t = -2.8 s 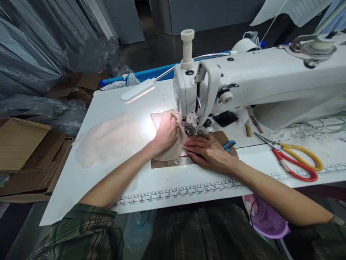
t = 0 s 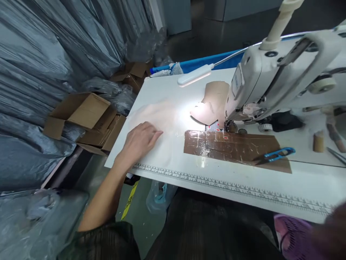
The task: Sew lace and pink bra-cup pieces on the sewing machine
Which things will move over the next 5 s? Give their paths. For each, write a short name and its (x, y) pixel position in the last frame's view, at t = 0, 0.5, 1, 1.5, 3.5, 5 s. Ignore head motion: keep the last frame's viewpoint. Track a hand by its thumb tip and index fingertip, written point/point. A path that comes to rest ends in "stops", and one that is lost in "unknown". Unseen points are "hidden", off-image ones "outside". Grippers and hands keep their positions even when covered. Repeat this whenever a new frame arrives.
sheer lace mesh piece: (154, 141) (202, 143) (205, 135) (219, 141) (216, 136) (219, 137)
left hand: (163, 133)/(159, 134) (197, 153)/(190, 154) (212, 119)/(209, 118) (224, 144)/(219, 139) unknown

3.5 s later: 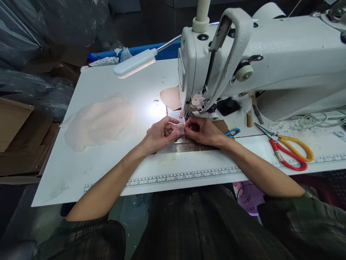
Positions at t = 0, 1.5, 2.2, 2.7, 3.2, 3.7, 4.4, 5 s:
sheer lace mesh piece: (178, 131) (180, 132) (183, 139) (178, 131) (171, 136) (177, 140) (183, 135) (185, 137)
right hand: (185, 132)/(186, 131) (185, 126)/(189, 128) (201, 136)/(203, 135) (189, 150)/(190, 151) (181, 138)/(184, 144) (194, 126)/(193, 132) (225, 117)/(222, 125) (205, 134)/(202, 134)

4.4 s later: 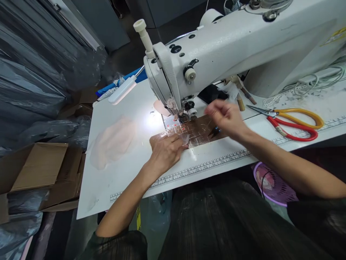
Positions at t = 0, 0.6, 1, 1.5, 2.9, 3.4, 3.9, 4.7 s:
sheer lace mesh piece: (178, 136) (180, 136) (175, 142) (174, 141) (168, 143) (171, 139) (171, 139) (175, 141)
left hand: (189, 147)/(185, 148) (178, 140)/(177, 141) (169, 136)/(167, 134) (180, 141)/(179, 131) (185, 172)/(182, 174) (175, 155)/(177, 151) (179, 158)/(179, 152) (180, 135)/(178, 127)
right hand: (205, 110)/(207, 117) (193, 129)/(194, 130) (181, 140)/(183, 140) (183, 143)/(185, 147) (183, 135)/(175, 136) (189, 134)/(179, 137) (190, 141)/(182, 144) (191, 138)/(183, 140)

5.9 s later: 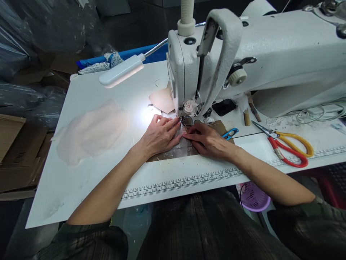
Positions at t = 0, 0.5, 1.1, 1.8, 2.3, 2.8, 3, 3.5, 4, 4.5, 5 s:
sheer lace mesh piece: (175, 143) (177, 143) (178, 142) (177, 140) (178, 136) (176, 127) (177, 130) (177, 127) stops
left hand: (181, 137)/(182, 127) (181, 138)/(183, 127) (182, 137)/(183, 127) (183, 145)/(182, 135) (182, 137)/(181, 127) (177, 134)/(179, 128) (180, 145)/(183, 143) (177, 135)/(176, 137) (182, 142)/(185, 139) (184, 144)/(185, 141) (182, 142)/(183, 143)
right hand: (193, 141)/(182, 139) (192, 141)/(182, 140) (193, 140)/(183, 140) (193, 139)/(184, 137) (194, 137)/(183, 131) (202, 131)/(191, 129) (198, 136)/(186, 135) (188, 145)/(188, 145) (188, 142)/(188, 141) (194, 133)/(190, 130) (194, 136)/(184, 133)

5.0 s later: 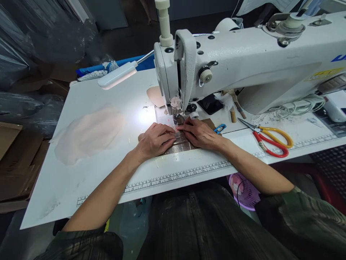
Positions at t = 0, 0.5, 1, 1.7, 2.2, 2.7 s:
sheer lace mesh piece: (169, 123) (168, 123) (168, 123) (163, 121) (161, 118) (158, 115)
left hand: (174, 139)/(175, 139) (176, 141)/(176, 142) (176, 144)/(176, 140) (174, 141)/(176, 132) (173, 140)/(175, 129) (175, 139)/(173, 125)
right hand: (185, 133)/(176, 131) (185, 133)/(177, 131) (184, 134)/(176, 132) (184, 134)/(177, 131) (184, 133)/(175, 127) (186, 124)/(186, 127)

